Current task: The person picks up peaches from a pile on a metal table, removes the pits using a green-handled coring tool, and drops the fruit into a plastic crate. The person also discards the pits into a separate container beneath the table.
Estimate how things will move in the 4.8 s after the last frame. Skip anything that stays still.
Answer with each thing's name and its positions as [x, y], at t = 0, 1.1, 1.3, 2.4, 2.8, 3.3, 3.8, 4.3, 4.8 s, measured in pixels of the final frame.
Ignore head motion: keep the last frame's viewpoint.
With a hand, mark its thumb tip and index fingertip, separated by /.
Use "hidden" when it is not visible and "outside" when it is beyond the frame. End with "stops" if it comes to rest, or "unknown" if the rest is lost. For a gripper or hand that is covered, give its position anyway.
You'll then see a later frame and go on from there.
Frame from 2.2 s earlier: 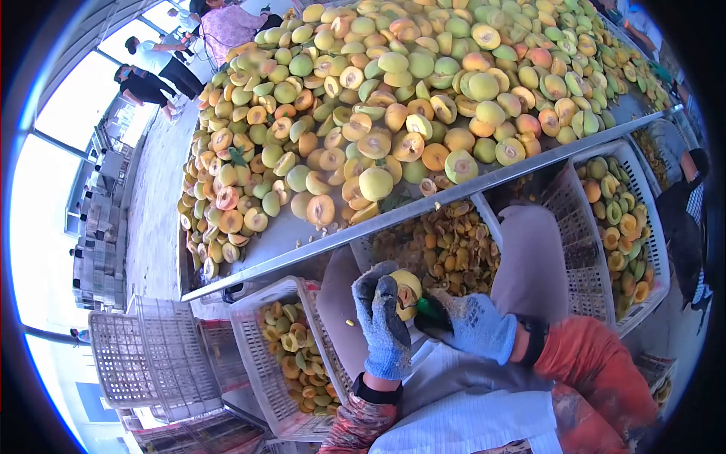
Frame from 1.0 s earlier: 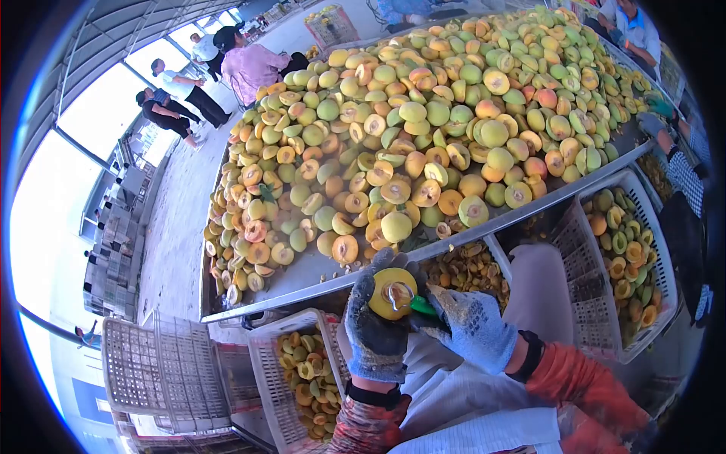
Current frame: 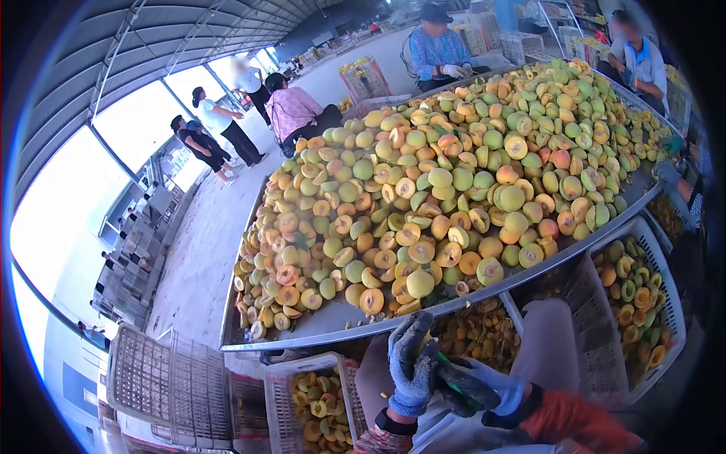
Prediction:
green-handled coring tool: [442, 361] [452, 365] [450, 358] [456, 352] [468, 341] [460, 349] [459, 355] [460, 348] [451, 349]
yellow-green peach half: [425, 344] [440, 345] [438, 338] [444, 329] [408, 321] [363, 343] [405, 350] [391, 342] [404, 342]
left hand: [433, 345]/[424, 322] [434, 332]/[433, 319] [431, 330]/[428, 318] [433, 316]/[437, 308] [376, 311]/[407, 296] [344, 339]/[372, 320] [417, 355]/[394, 319] [389, 342]/[384, 320] [414, 347]/[400, 320]
right hand: [440, 368]/[433, 381] [444, 382]/[438, 373] [445, 378]/[443, 365] [452, 375]/[447, 365] [461, 369]/[464, 349] [457, 365]/[469, 349] [456, 372]/[466, 355] [460, 361]/[457, 353] [445, 367]/[447, 346]

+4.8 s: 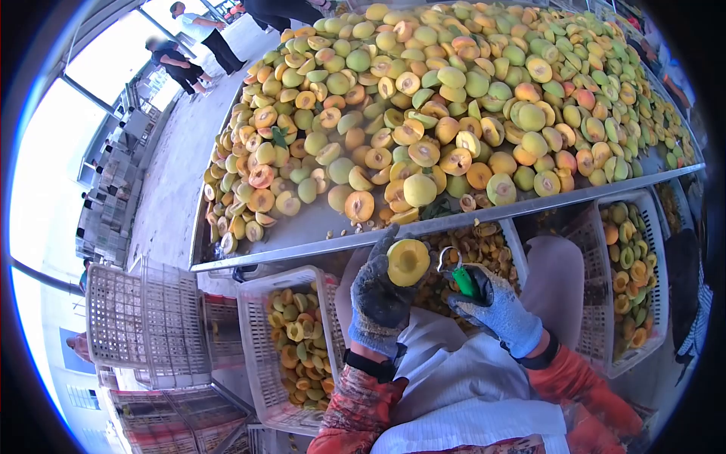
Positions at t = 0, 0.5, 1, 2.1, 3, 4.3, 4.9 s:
green-handled coring tool: [462, 277] [446, 280] [448, 282] [469, 278] [445, 289] [449, 290] [447, 280]
yellow-green peach half: [407, 262] [424, 271] [422, 272] [418, 264] [423, 269] [412, 272] hidden
left hand: [420, 271]/[404, 232] [434, 268]/[426, 241] [412, 256]/[426, 241] [421, 257]/[419, 234] [410, 245]/[419, 241] [391, 243]/[414, 246] [320, 232]/[307, 224]
right hand: [453, 300]/[457, 272] [448, 301]/[455, 271] [444, 302]/[452, 281] [459, 303]/[458, 280] [448, 304]/[453, 285] [444, 315]/[451, 289] [445, 304]/[451, 274]

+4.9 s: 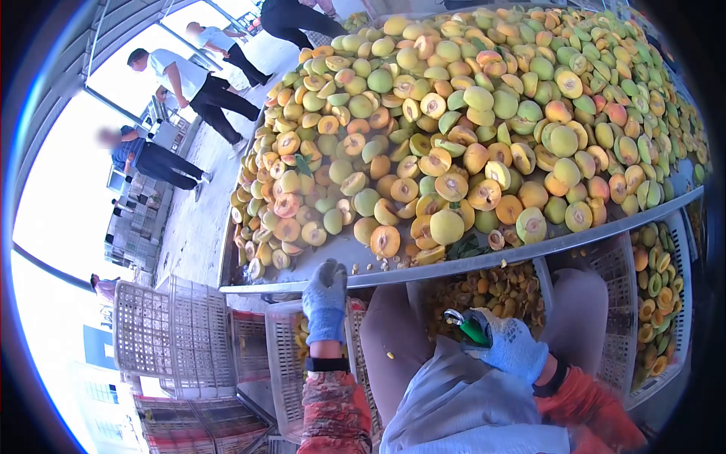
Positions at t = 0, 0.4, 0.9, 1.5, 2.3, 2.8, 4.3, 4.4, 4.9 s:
green-handled coring tool: [468, 327] [482, 320] [439, 343] [433, 364] [450, 360] [458, 368] [502, 338] [517, 315] [495, 318]
orange peach half: [385, 241] [393, 236] [393, 325] [412, 352] [430, 350] [439, 346] [481, 303] [469, 301] [333, 330]
left hand: [344, 271]/[331, 261] [403, 243]/[384, 222] [368, 311]/[383, 293] [393, 328]/[400, 310] [427, 320]/[425, 308] [439, 324]/[440, 306] [484, 286]/[484, 270] [457, 274]/[471, 269] [339, 328]/[331, 306]
right hand: [464, 351]/[473, 320] [479, 341]/[489, 312] [445, 367]/[453, 332] [435, 389]/[445, 357] [452, 375]/[444, 378] [457, 402]/[452, 372] [505, 367]/[482, 356] [521, 353]/[496, 339] [488, 339]/[503, 322]

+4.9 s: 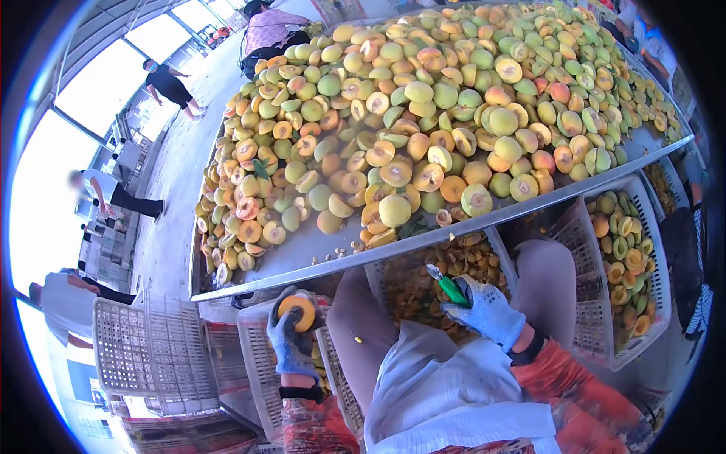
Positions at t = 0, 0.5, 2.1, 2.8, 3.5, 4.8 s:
green-handled coring tool: [449, 287] [458, 281] [446, 301] [455, 309] [457, 273] [464, 305]
large yellow peach half: [395, 210] [395, 211] [426, 274] [425, 278] [395, 257] [422, 276]
left hand: [301, 311]/[292, 292] [402, 217]/[384, 186] [427, 264]/[422, 250] [425, 258]/[431, 258] [386, 249]/[394, 232] [428, 289]/[427, 271]
right hand: [445, 307]/[458, 290] [455, 301]/[464, 287] [446, 323]/[448, 301] [453, 335]/[445, 333] [447, 297]/[448, 275] [462, 280]/[442, 301]

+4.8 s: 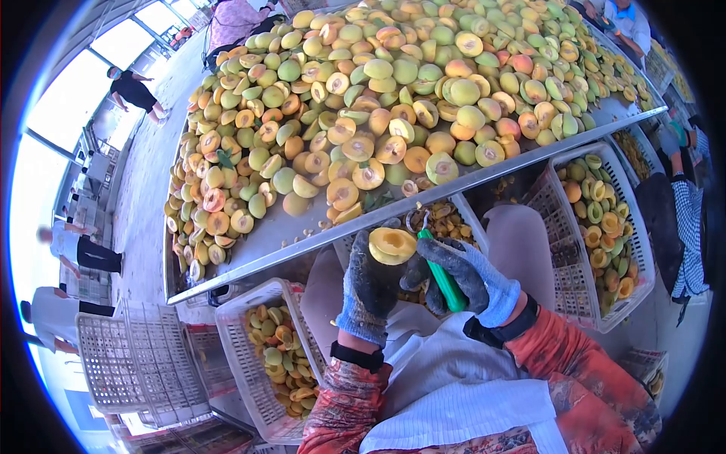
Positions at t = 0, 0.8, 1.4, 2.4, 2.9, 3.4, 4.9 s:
green-handled coring tool: [437, 267] [418, 275] [397, 279] [424, 270] [422, 271] [414, 250] [404, 284]
large yellow peach half: [391, 245] [367, 251] [376, 262] [326, 271] hidden hidden hidden
yellow-orange peach half: [343, 194] [343, 194] [343, 194] [343, 194] [343, 194] [319, 215] [372, 263]
left hand: [398, 255]/[394, 236] [396, 246]/[381, 231] [350, 246]/[365, 230] [295, 261]/[318, 251] [317, 212]/[304, 213] [323, 219]/[320, 208] [370, 252]/[364, 236]
right hand: [432, 239]/[414, 265] [415, 292]/[409, 270] [408, 293]/[408, 271] [416, 284]/[413, 274] [420, 291]/[424, 259] [416, 271]/[417, 239] [410, 309]/[411, 279]

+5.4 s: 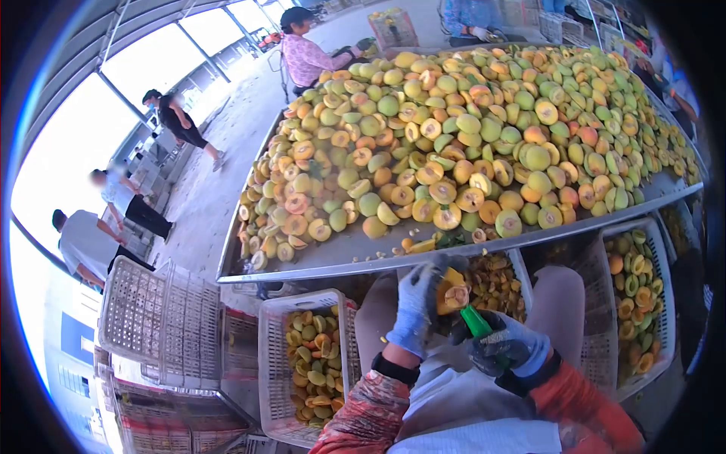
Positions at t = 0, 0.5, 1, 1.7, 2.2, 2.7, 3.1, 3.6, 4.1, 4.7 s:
green-handled coring tool: [474, 321] [477, 301] [469, 312] [453, 320] [483, 294] [464, 303] [471, 297] [442, 309] [454, 322] [478, 300]
yellow-orange peach half: [451, 292] [452, 294] [444, 299] [424, 297] hidden hidden hidden hidden hidden hidden
golden peach half: [388, 213] [388, 213] [388, 213] [388, 213] [388, 213] [396, 217] [401, 250] [421, 300] [432, 315] [429, 303]
left hand: [440, 266]/[450, 261] [448, 281]/[455, 268] [447, 287]/[449, 270] [417, 285]/[422, 272] [375, 222]/[362, 220] [394, 219]/[385, 204] [407, 257]/[405, 243] [409, 288]/[418, 278] [418, 302]/[425, 292] [426, 307]/[425, 284]
right hand: [477, 344]/[461, 332] [471, 314]/[472, 301] [472, 327]/[479, 305] [454, 335]/[453, 315] [480, 310]/[484, 288] [466, 319]/[471, 292] [471, 318]/[480, 287] [447, 327]/[453, 294] [453, 345]/[460, 313] [469, 325]/[468, 307]

